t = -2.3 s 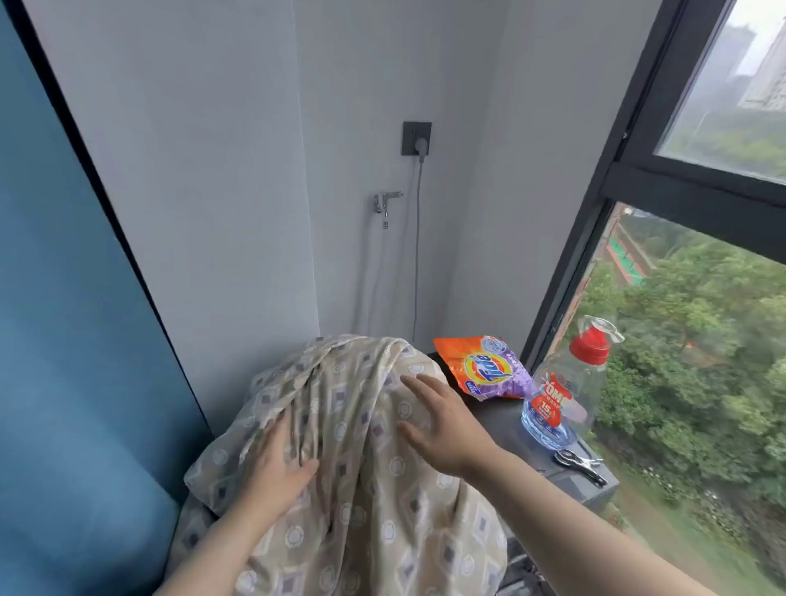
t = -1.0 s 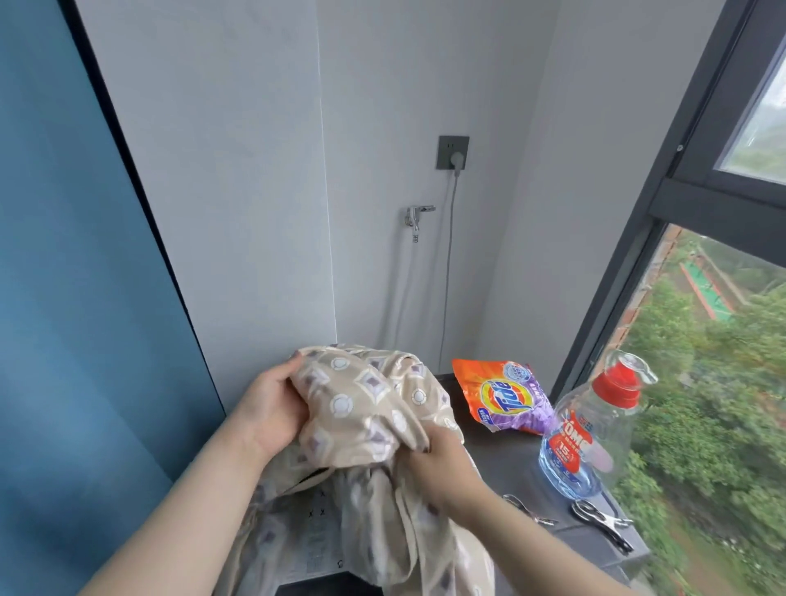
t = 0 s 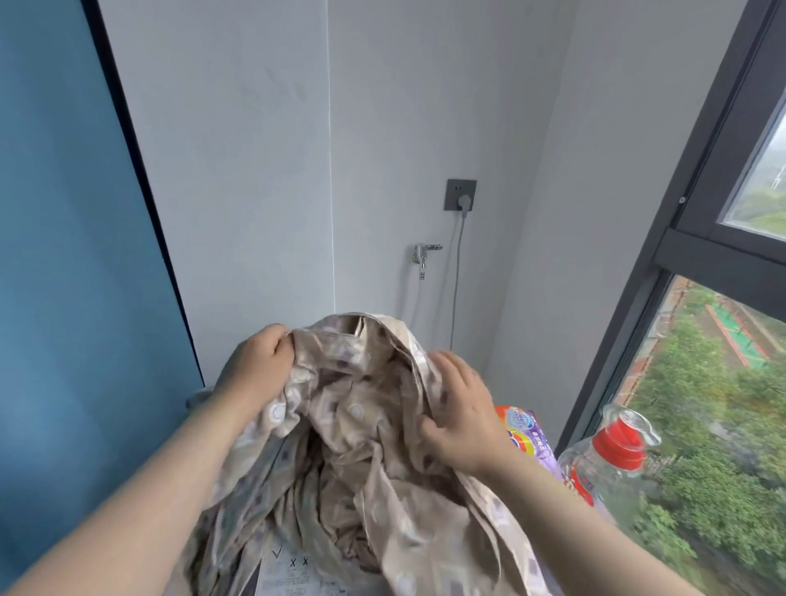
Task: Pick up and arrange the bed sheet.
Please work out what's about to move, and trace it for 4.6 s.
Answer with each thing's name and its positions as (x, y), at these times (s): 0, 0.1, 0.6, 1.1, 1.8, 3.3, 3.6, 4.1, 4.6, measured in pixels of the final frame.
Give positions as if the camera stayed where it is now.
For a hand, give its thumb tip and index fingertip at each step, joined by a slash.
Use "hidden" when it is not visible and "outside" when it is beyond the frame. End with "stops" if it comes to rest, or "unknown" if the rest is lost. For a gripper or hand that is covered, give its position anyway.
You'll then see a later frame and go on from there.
beige patterned bed sheet: (356, 461) (351, 463) (359, 463) (349, 478) (352, 460) (374, 440) (372, 448) (361, 439) (395, 451)
left hand: (284, 334)/(286, 354) (301, 337)/(297, 356) (283, 422)/(271, 396) (306, 381)/(315, 359) (266, 326)/(268, 316) (337, 355)/(332, 329) (358, 366)/(360, 368) (293, 273)/(298, 271) (370, 368)/(341, 300)
right hand: (419, 418)/(429, 358) (380, 427)/(405, 354) (461, 360)/(448, 357) (348, 449)/(354, 388) (399, 363)/(413, 375) (384, 351)/(381, 342) (386, 357)/(400, 340) (445, 460)/(450, 451) (453, 345)/(452, 340)

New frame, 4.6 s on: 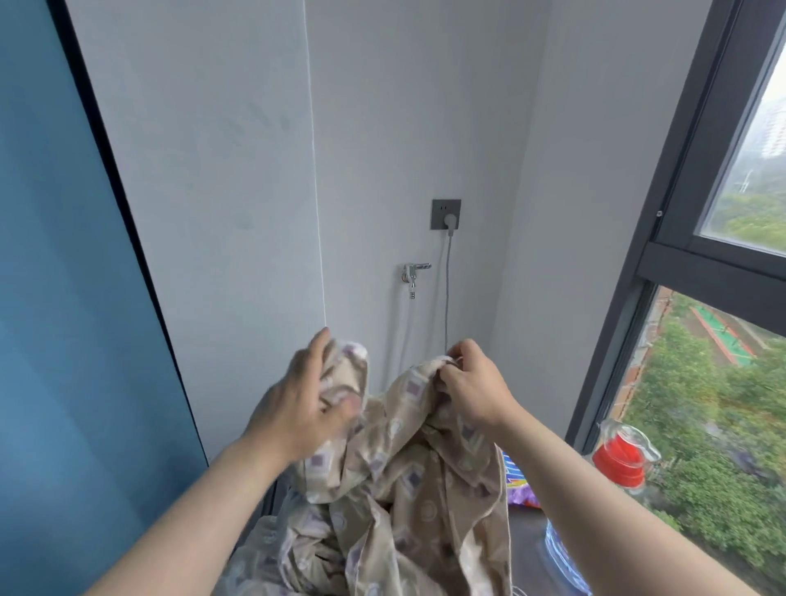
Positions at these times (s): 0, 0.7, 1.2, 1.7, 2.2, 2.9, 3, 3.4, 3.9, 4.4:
beige patterned bed sheet: (393, 485) (395, 488) (365, 476) (377, 487) (399, 490) (388, 458) (384, 454) (376, 447) (355, 445) (370, 456)
left hand: (364, 399)/(331, 330) (373, 388)/(366, 395) (305, 334)/(299, 351) (297, 358)/(288, 372) (410, 426)/(406, 409) (346, 373)/(339, 385) (330, 370)/(323, 385) (318, 373)/(308, 385) (297, 375)/(316, 362) (296, 386)/(304, 390)
right hand: (447, 369)/(445, 365) (419, 399)/(425, 402) (437, 466)/(446, 452) (480, 470)/(469, 466) (419, 387)/(426, 389) (481, 425)/(473, 403) (497, 421)/(487, 405) (512, 371)/(507, 363) (433, 484)/(425, 487) (485, 376)/(477, 386)

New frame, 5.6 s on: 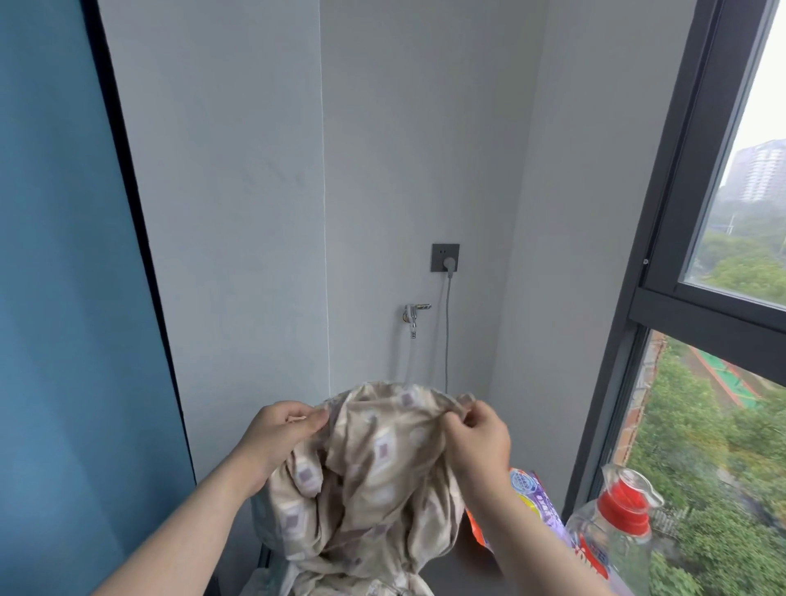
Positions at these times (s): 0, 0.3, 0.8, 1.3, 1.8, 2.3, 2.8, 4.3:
beige patterned bed sheet: (362, 492) (348, 469) (325, 477) (313, 477) (308, 475) (326, 541) (336, 565) hidden
left hand: (329, 413)/(320, 426) (208, 393)/(201, 387) (258, 368)/(258, 363) (231, 345)/(237, 348) (311, 370)/(326, 369) (256, 508)/(257, 513) (259, 564)/(264, 590) unknown
right hand: (449, 421)/(453, 429) (526, 363)/(532, 365) (419, 358)/(423, 363) (440, 413)/(408, 398) (320, 436)/(322, 411) (371, 449)/(373, 454) (358, 491)/(360, 506) unknown

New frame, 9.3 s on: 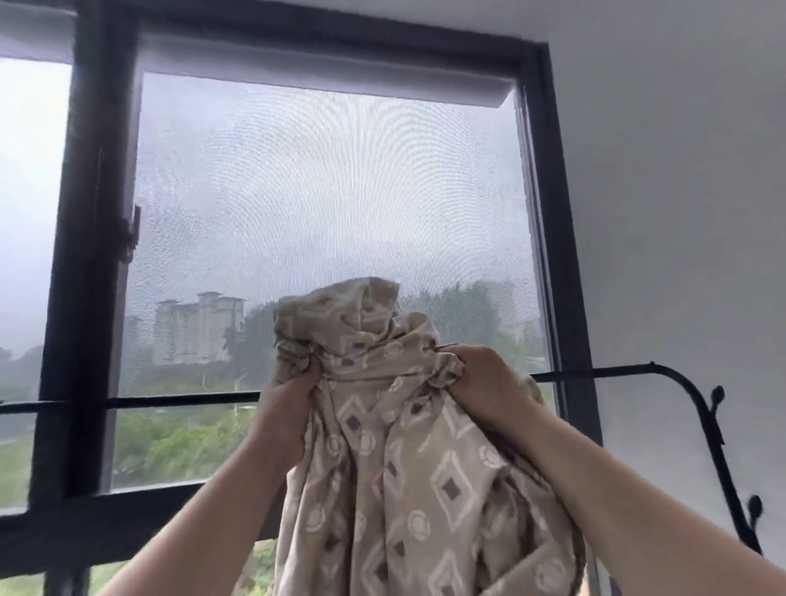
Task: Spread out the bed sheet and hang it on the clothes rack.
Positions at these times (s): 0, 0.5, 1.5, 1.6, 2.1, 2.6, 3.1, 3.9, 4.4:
beige patterned bed sheet: (405, 461) (419, 395) (435, 391) (434, 391) (432, 415) (438, 422) (442, 442) (495, 437) (520, 446)
left hand: (328, 361)/(337, 360) (351, 300)/(348, 316) (378, 368)/(385, 378) (381, 368)/(388, 379) (387, 381)/(378, 399) (367, 362)/(357, 384) (357, 383)/(354, 391) (467, 370)/(429, 405) (489, 370)/(447, 394)
right hand: (431, 371)/(429, 380) (440, 324)/(447, 327) (427, 336)/(446, 346) (421, 342)/(441, 352) (421, 390)/(415, 389) (439, 359)/(439, 354) (460, 378)/(462, 384) (573, 333)/(586, 339) (555, 413)/(551, 379)

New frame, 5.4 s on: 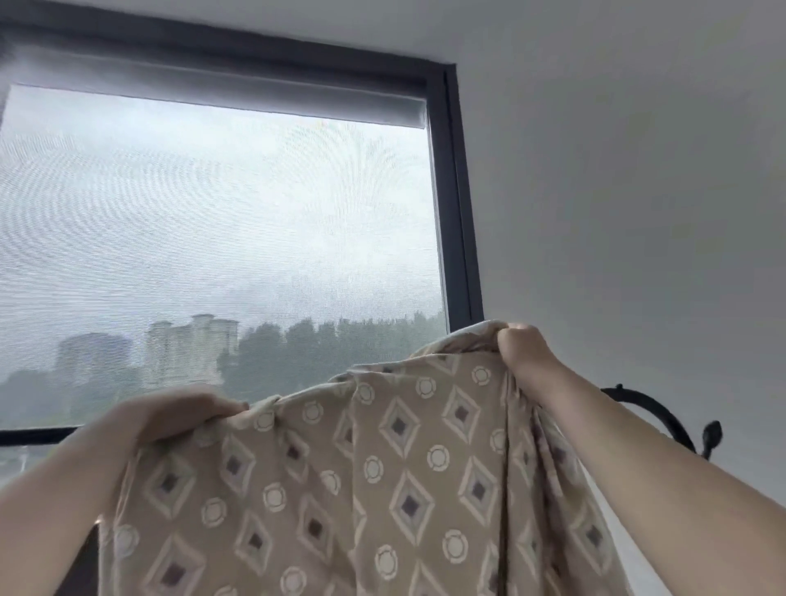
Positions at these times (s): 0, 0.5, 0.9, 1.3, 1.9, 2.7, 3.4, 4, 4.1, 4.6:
beige patterned bed sheet: (362, 479) (360, 491) (358, 504) (362, 517) (375, 518) (452, 493) (437, 485) (429, 486) (428, 485) (439, 483)
left hand: (253, 416)/(240, 448) (208, 424)/(202, 434) (344, 389)/(342, 405) (437, 400)/(403, 418) (431, 400)/(396, 419) (438, 392)/(409, 431) (480, 398)/(468, 410) (471, 397)/(453, 403) (466, 397)/(459, 408) (449, 397)/(447, 417)
right hand: (503, 345)/(484, 346) (489, 384)/(496, 379) (476, 385)/(474, 397) (521, 389)/(508, 383) (500, 482)/(494, 494) (584, 400)/(588, 412) (513, 406)/(514, 416) (516, 379)/(513, 382) (537, 364)/(531, 371) (570, 386)/(581, 401)

